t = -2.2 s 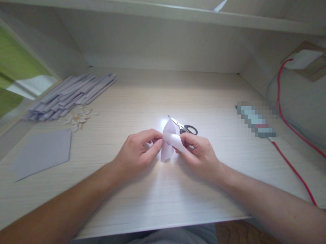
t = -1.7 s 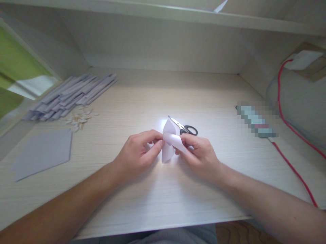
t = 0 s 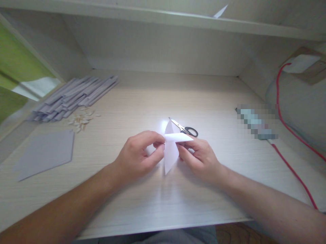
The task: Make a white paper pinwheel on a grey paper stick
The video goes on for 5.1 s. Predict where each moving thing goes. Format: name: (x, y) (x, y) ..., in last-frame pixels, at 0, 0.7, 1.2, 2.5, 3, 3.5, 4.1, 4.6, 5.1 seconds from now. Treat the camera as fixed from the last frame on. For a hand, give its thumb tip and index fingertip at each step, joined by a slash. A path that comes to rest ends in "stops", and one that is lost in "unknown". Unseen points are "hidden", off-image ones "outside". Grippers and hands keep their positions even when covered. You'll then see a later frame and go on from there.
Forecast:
white paper pinwheel: (172, 143) (172, 144) (171, 145) (172, 146) (172, 145) (173, 141) (166, 135) (169, 135) (166, 134)
left hand: (161, 147)/(166, 147) (163, 149)/(166, 149) (162, 148)/(165, 151) (165, 152)/(168, 153) (166, 150)/(168, 152) (164, 147)/(169, 150) (159, 138)/(162, 142) (164, 136)/(160, 143) (115, 89)/(114, 88)
right hand: (177, 146)/(177, 153) (177, 147)/(174, 152) (179, 148)/(179, 154) (177, 150)/(176, 155) (177, 150)/(178, 157) (175, 146)/(170, 150) (168, 137)/(169, 144) (166, 136)/(163, 139) (168, 137)/(165, 141)

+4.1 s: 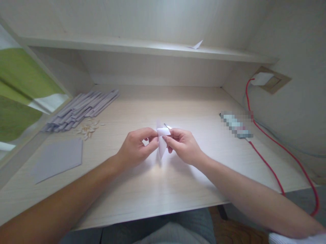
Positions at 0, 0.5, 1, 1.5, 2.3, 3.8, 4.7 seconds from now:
white paper pinwheel: (161, 136) (164, 137) (162, 136) (162, 136) (162, 136) (169, 130) (170, 131)
grey rolled paper stick: hidden hidden hidden hidden (112, 93) (152, 136) (148, 140)
left hand: (156, 139)/(159, 142) (160, 137)/(157, 143) (118, 102)/(117, 101) (111, 105)/(107, 104) (116, 97)/(108, 96) (149, 142)/(155, 136) (148, 146)/(156, 133)
right hand: (163, 138)/(164, 144) (161, 137)/(159, 140) (163, 137)/(161, 142) (162, 139)/(161, 143) (162, 139)/(160, 142) (171, 130)/(169, 135) (171, 132)/(169, 137)

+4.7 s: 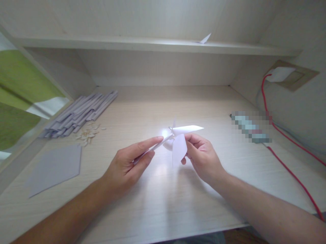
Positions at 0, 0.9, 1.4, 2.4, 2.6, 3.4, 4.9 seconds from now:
white paper pinwheel: (178, 138) (176, 153) (173, 164) (172, 164) (173, 161) (171, 157) (134, 100)
grey rolled paper stick: (152, 149) (145, 156) (154, 160) (160, 162) (158, 162) (158, 159) (144, 149)
left hand: (152, 155)/(162, 140) (151, 159)/(161, 149) (152, 164)/(162, 159) (156, 163)/(165, 160) (156, 164)/(165, 161) (155, 163)/(163, 159) (151, 138)/(153, 141)
right hand: (179, 139)/(177, 145) (178, 153)/(177, 160) (176, 165)/(178, 171) (177, 167)/(180, 175) (175, 165)/(175, 177) (173, 160)/(169, 169) (151, 163)/(151, 165)

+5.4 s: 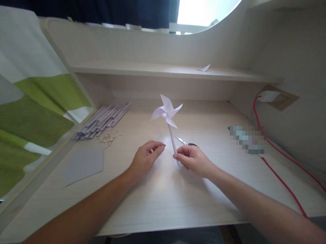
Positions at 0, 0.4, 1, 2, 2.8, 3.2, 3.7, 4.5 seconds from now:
white paper pinwheel: (167, 112) (194, 100) hidden (231, 103) (231, 105) stops
grey rolled paper stick: (173, 142) (198, 120) hidden (235, 114) (237, 115) stops
left hand: (164, 146)/(166, 147) (164, 148)/(165, 150) (164, 146)/(164, 148) (164, 148)/(164, 148) (162, 146)/(163, 146) (147, 138)/(148, 136) (109, 137)/(107, 137) (94, 156)/(91, 146)
right hand: (173, 155)/(178, 161) (196, 130)/(199, 133) unknown

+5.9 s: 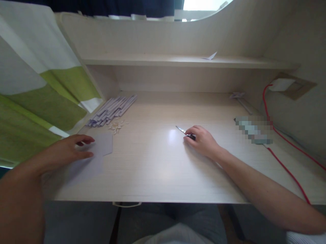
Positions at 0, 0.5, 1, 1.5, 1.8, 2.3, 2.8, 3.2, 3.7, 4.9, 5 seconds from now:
square sheet of white paper: hidden (97, 148) (175, 143) (177, 136) (176, 135) (176, 136) (174, 135) (176, 143) (175, 145) (176, 149) (176, 149)
right hand: (187, 137)/(186, 136) (184, 137)/(184, 137) (181, 131)/(180, 136) (183, 135)/(183, 137) (184, 136)/(188, 136) (185, 140)/(184, 129) (183, 139)/(180, 139) (180, 145)/(179, 145) (180, 145)/(181, 146) stops

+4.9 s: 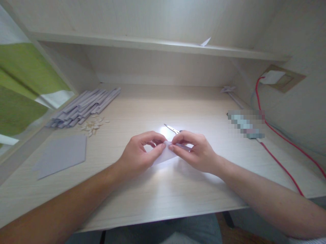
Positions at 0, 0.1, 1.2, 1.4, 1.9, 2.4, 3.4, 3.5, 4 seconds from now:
square sheet of white paper: (166, 154) (166, 154) (166, 154) (166, 153) (164, 147) (164, 147) (161, 140) (162, 140) (169, 142)
left hand: (165, 145)/(168, 144) (165, 145)/(168, 144) (166, 146)/(169, 145) (164, 144)/(167, 144) (161, 139)/(161, 139) (162, 139)/(161, 138) (160, 135)/(159, 137) (160, 135)/(159, 137) (165, 142)/(163, 146)
right hand: (171, 147)/(173, 148) (172, 147)/(174, 148) (172, 147)/(175, 148) (171, 148)/(172, 145) (172, 142)/(174, 143) (172, 142)/(174, 143) (178, 132)/(179, 134) (180, 130)/(180, 133) (169, 148)/(167, 143)

